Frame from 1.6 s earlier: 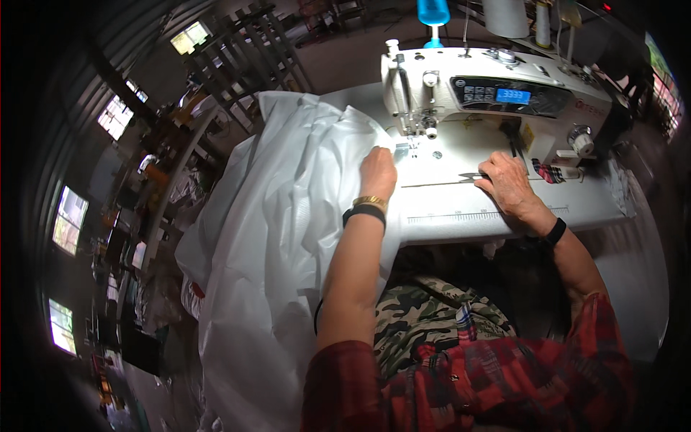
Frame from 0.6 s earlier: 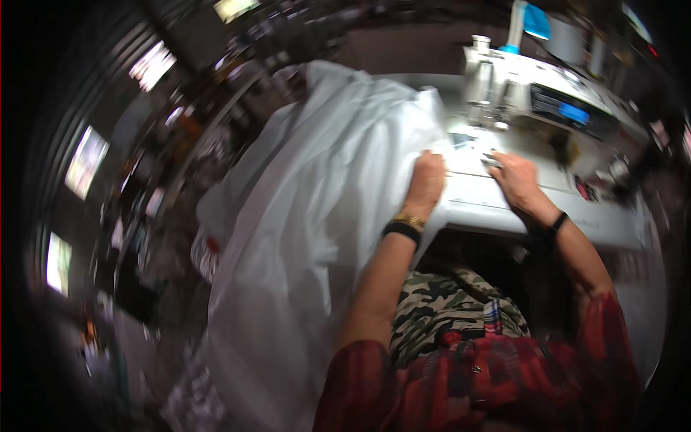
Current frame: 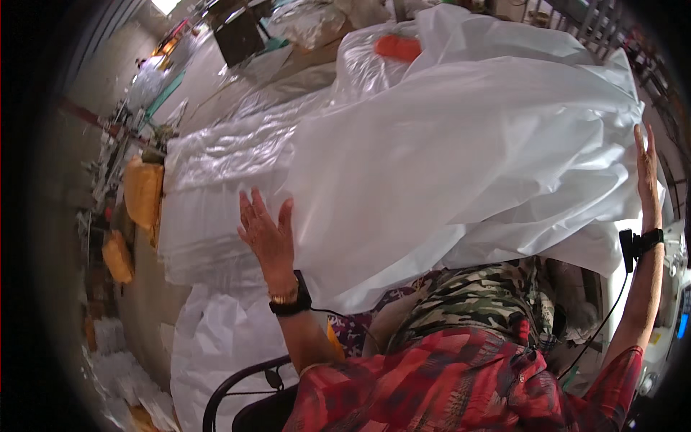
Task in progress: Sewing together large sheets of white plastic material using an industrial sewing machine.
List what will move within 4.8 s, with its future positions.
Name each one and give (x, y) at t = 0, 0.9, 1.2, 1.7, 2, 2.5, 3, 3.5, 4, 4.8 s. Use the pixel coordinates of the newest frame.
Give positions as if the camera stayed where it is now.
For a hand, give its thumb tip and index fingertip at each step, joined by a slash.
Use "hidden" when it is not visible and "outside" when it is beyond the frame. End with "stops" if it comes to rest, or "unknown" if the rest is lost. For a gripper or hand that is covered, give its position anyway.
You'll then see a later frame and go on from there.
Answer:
white plastic sack with sewn liner: (453, 162) (422, 140) (201, 185) hidden hidden hidden hidden hidden hidden hidden
white woven plastic sack: (232, 221) (232, 221) (232, 221) (232, 221) (232, 221) (232, 221) (401, 159) (424, 165) (469, 218) (504, 232)
left hand: (286, 205)/(256, 191) (353, 192)/(348, 183) (153, 182)/(148, 178) (202, 179)/(200, 177) (355, 139)/(353, 138) (446, 162)/(441, 151) (440, 153)/(437, 153) (456, 181)/(450, 184) (457, 311)/(449, 308) (529, 296)/(523, 292)
right hand: (637, 131)/(642, 119) (528, 260)/(526, 225) (612, 190)/(599, 172) (598, 201)/(592, 190) (603, 240)/(607, 226) (603, 255)/(612, 239) (605, 257)/(613, 238) (543, 265)/(550, 251) (577, 246)/(567, 239) (547, 285)/(548, 290)

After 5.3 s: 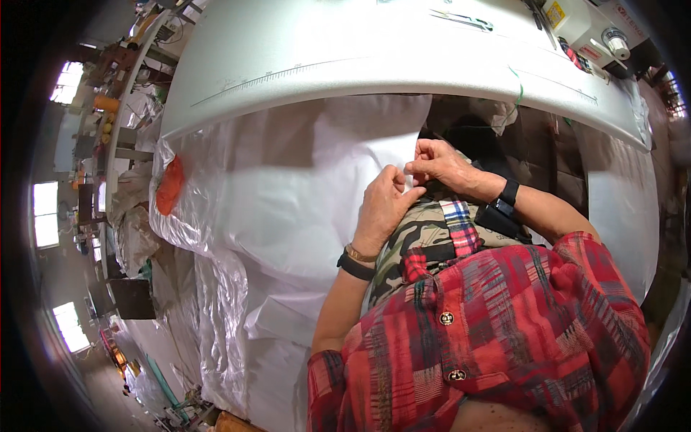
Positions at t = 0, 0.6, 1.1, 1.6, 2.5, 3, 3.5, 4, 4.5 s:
white woven plastic sack: (302, 211) (309, 203) (311, 207) (311, 195) (301, 131) (275, 110) (244, 84) (332, 160) (301, 159)
left hand: (414, 185)/(401, 187) (406, 185)/(402, 186) (405, 184)/(400, 179) (390, 179)/(392, 182) unknown
right hand: (407, 168)/(413, 167) (404, 178)/(410, 177) (405, 177)/(408, 177) (402, 144)/(398, 133) (550, 154)/(547, 161) (446, 127)/(461, 59) (523, 128)/(516, 134) (343, 98)/(304, 64) (324, 95)/(311, 49)

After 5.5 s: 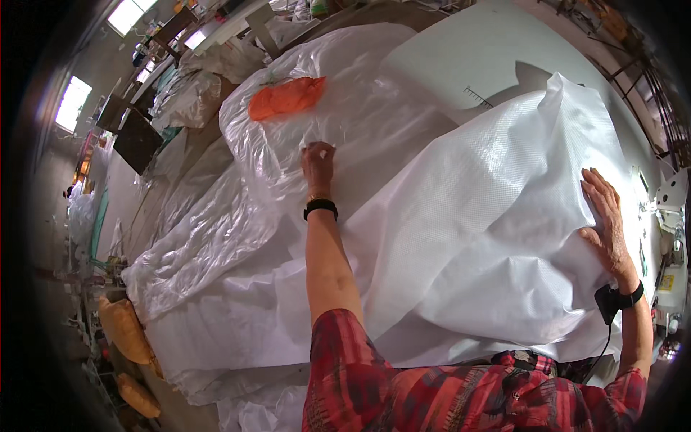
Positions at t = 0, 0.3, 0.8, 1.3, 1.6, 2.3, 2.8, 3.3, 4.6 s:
clear plastic liner: (275, 189) (272, 185) (278, 176) (260, 174) (261, 174) (252, 172) (249, 166) (255, 166) (247, 226)
left hand: (334, 150)/(330, 146) (338, 148)/(332, 143) (310, 129)/(312, 131) (281, 138)/(285, 139) (308, 150)/(301, 149) (286, 109)/(278, 107) (286, 86)/(285, 87) (292, 124)/(285, 121) (250, 220)/(256, 210)
right hand: (575, 235)/(584, 183) (576, 235)/(584, 183) (574, 237)/(584, 185) (573, 240)/(582, 184) (573, 240)/(582, 184) (572, 239)/(582, 184) (574, 235)/(581, 184) (573, 227)/(580, 182) (574, 220)/(588, 173)

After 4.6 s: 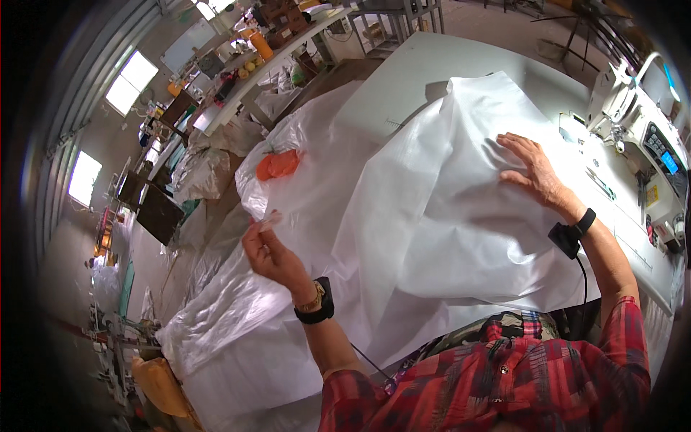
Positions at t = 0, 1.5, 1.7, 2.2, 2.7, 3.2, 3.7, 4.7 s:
white woven plastic sack: (448, 227) (448, 227) (448, 227) (448, 227) (448, 227) (448, 227) (448, 227) (500, 239)
clear plastic liner: (265, 243) (441, 235) (453, 232) (464, 222) (467, 219) (478, 209) (480, 208) (477, 199)
left hand: (263, 223)/(266, 219) (365, 121)/(361, 124) (381, 117)/(375, 109) (473, 96)/(467, 91) (466, 97)/(462, 97) (479, 105)/(471, 103) (476, 104)/(468, 101) (471, 83)/(464, 78)
right hand: (498, 180)/(501, 139) (546, 161)/(548, 155) (548, 160)/(549, 160) (540, 179)/(542, 170) (541, 177)/(543, 170) (544, 178)/(546, 170) stops

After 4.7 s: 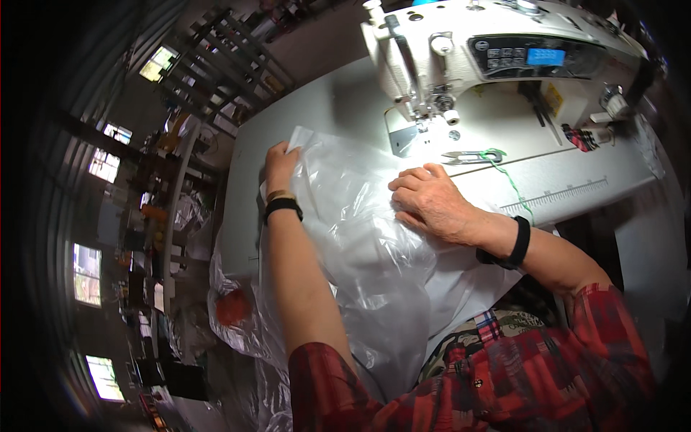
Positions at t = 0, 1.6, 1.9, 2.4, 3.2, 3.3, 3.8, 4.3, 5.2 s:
white woven plastic sack: (421, 265) (475, 272) (448, 284) (457, 301) (464, 307) (465, 309) (456, 323) (458, 311) (468, 261)
clear plastic liner: (362, 265) (423, 380) (418, 348) (439, 390) (444, 387) (445, 386) (437, 396) (444, 359) (453, 284)
left hand: (298, 150)/(292, 149) (352, 145)/(349, 149) (342, 161)/(332, 180) (381, 170)/(380, 183) (409, 202)/(398, 215) (408, 200)/(399, 217) (403, 194)/(409, 201) (402, 190)/(410, 203) (416, 150)/(409, 153)
right hand: (401, 213)/(404, 201) (353, 317)/(357, 284) (436, 242)/(428, 219) (399, 166)/(393, 155) (412, 181)/(398, 187) (410, 182)/(396, 184) (437, 220)/(426, 198) (447, 225)/(423, 195) (453, 150)/(455, 147)

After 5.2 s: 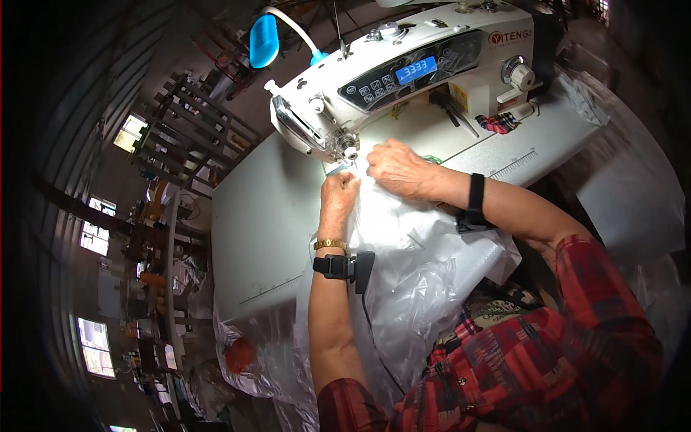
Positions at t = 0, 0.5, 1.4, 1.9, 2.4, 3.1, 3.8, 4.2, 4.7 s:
white woven plastic sack: (416, 265) (412, 268) (405, 262) (385, 311) stops
clear plastic liner: (394, 286) (389, 294) (382, 295) (378, 351) stops
left hand: (355, 181)/(351, 185) (364, 195)/(357, 189) (367, 201)/(355, 177) (395, 224)/(388, 202) (482, 256)/(489, 247) (509, 270)/(496, 257) (517, 292)/(512, 269) (273, 251)/(292, 239) (261, 261)/(268, 257)
right hand: (384, 173)/(386, 170) (373, 202)/(368, 189) (359, 185)/(365, 180) (378, 120)/(369, 144) (345, 213)/(358, 192) (343, 225)/(345, 213) (340, 279)/(336, 260) (366, 233)/(357, 239) (388, 362)/(373, 331)

